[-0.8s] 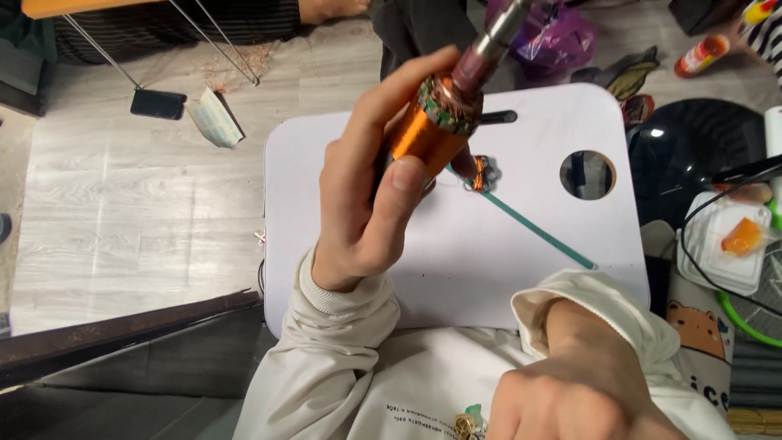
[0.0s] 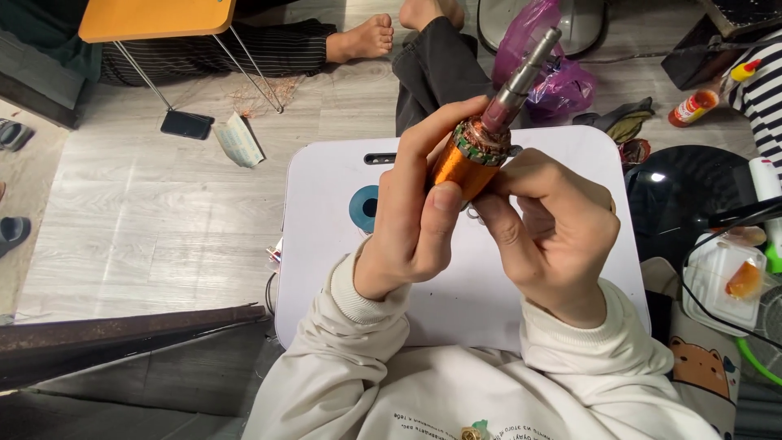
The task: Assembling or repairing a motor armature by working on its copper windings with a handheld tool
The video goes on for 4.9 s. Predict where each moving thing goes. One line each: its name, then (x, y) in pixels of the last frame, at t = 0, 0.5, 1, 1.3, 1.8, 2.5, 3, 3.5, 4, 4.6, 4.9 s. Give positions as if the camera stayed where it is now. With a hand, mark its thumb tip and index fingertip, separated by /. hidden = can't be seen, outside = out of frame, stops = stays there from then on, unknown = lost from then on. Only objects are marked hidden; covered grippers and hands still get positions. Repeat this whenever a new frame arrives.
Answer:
copper-wound motor armature: (472, 156) (474, 150) (459, 146) (454, 141) (450, 156) (453, 147) (458, 138) (448, 149) (444, 150) (441, 159) (445, 160)
thin copper wire strand: hidden hidden hidden hidden (483, 173) (491, 179) (523, 171) (535, 160) (524, 153) stops
left hand: (454, 183)/(471, 107) (443, 168)/(473, 100) (429, 164)/(457, 91) (423, 159)/(455, 88) (420, 204)/(462, 88) (428, 188)/(443, 92) (441, 189)/(442, 73) (464, 194)/(444, 88) (439, 191)/(430, 84) (453, 200)/(434, 89) (431, 196)/(435, 84)
right hand: (486, 198)/(491, 192) (490, 184)/(496, 184) (492, 200)/(496, 202) (494, 197)/(498, 201) (489, 176)/(498, 181) (513, 181)/(516, 182) (556, 173)/(562, 175) (580, 154)/(586, 153) (556, 140)/(568, 143) (556, 133)/(560, 139) (559, 130)/(563, 137)

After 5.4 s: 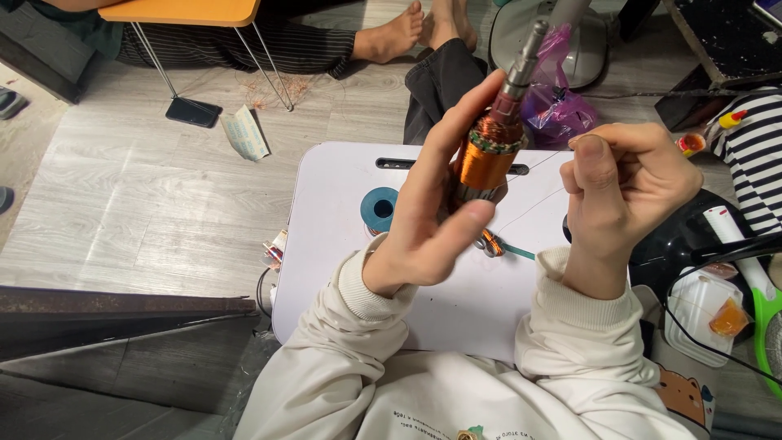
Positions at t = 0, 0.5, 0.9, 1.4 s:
copper-wound motor armature: (491, 154) (476, 157) (493, 159) (511, 161)
thin copper wire strand: (553, 155) (533, 163) hidden hidden
left hand: (486, 211)/(489, 89) (474, 191)/(481, 96) (491, 195)/(497, 100) (499, 200)/(518, 109)
right hand: (589, 141)/(589, 149) (555, 153)/(560, 157) (517, 206)/(517, 154) (531, 192)/(543, 176)

